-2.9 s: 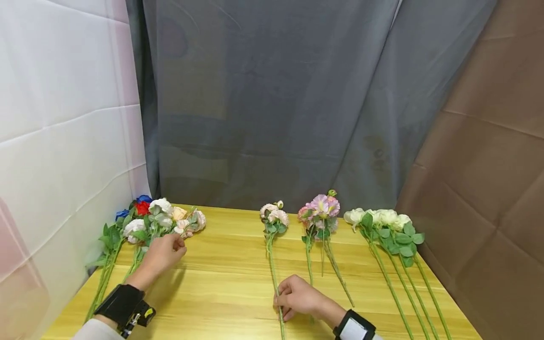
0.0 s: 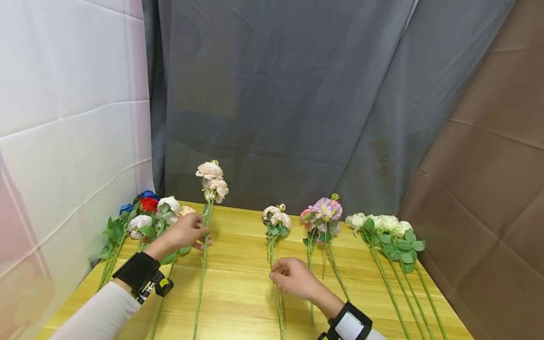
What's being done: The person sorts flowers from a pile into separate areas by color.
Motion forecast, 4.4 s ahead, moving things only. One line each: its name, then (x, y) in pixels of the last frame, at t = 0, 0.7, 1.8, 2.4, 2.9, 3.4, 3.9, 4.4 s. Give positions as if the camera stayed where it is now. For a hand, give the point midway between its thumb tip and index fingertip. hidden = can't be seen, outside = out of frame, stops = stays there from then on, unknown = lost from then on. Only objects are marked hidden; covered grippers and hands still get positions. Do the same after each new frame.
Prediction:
pale pink double-bloom flower stem: (207, 227) (252, 222) (284, 246) (277, 248) stops
peach rose: (178, 250) (178, 250) (178, 250) (181, 252) (187, 250) (223, 235) (246, 236) (262, 246)
left hand: (214, 232) (260, 227) (173, 256) (179, 267) (185, 260) (227, 241) (249, 241) (243, 246)
right hand: (276, 274) (255, 265) (297, 275) (281, 277) (287, 259) (265, 261) (247, 278) (267, 280)

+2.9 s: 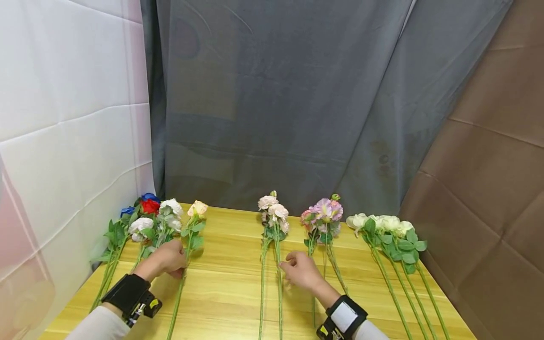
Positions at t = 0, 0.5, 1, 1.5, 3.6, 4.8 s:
peach rose: (187, 253) (223, 237) (246, 238) (263, 248) stops
white double-bloom flower stem: (164, 232) (164, 232) (164, 232) (164, 232) (162, 240) (235, 228)
left hand: (186, 262) (228, 243) (250, 243) (244, 248) (158, 262) (239, 243)
right hand: (288, 260) (266, 263) (248, 279) (269, 282) (292, 267) (239, 267)

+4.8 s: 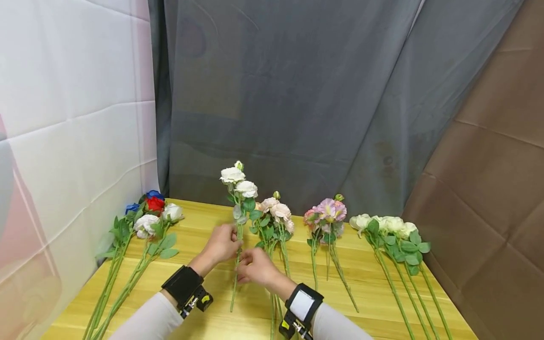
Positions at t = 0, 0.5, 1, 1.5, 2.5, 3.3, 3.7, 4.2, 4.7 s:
white double-bloom flower stem: (240, 227) (241, 231) (233, 241) stops
white rose: (154, 250) (154, 250) (154, 250) (156, 251) (203, 243) (236, 245) stops
off-white peony with bud: (147, 247) (147, 247) (147, 247) (147, 247) (147, 247) (147, 247) (147, 247) (147, 247) (167, 248)
left hand: (243, 242) (227, 242) (156, 262) (151, 260) (207, 247) (216, 250) (174, 254) unknown
right hand: (242, 266) (247, 261) (243, 266) (244, 260) (221, 282) (241, 274) (240, 277) (241, 266) (252, 251)

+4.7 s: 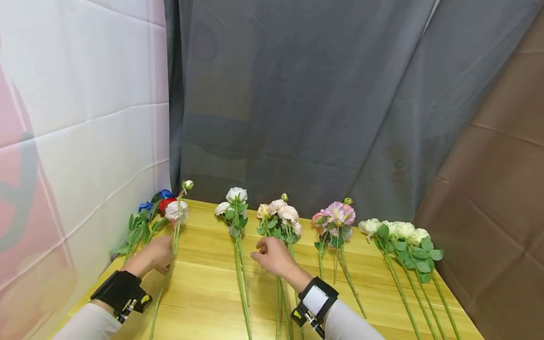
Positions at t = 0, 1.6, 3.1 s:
off-white peony with bud: (175, 242) (221, 253) (225, 252)
red rose: (152, 230) (152, 230) (183, 239)
left hand: (175, 259) (159, 256) (187, 259)
right hand: (259, 252) (235, 278) (239, 277)

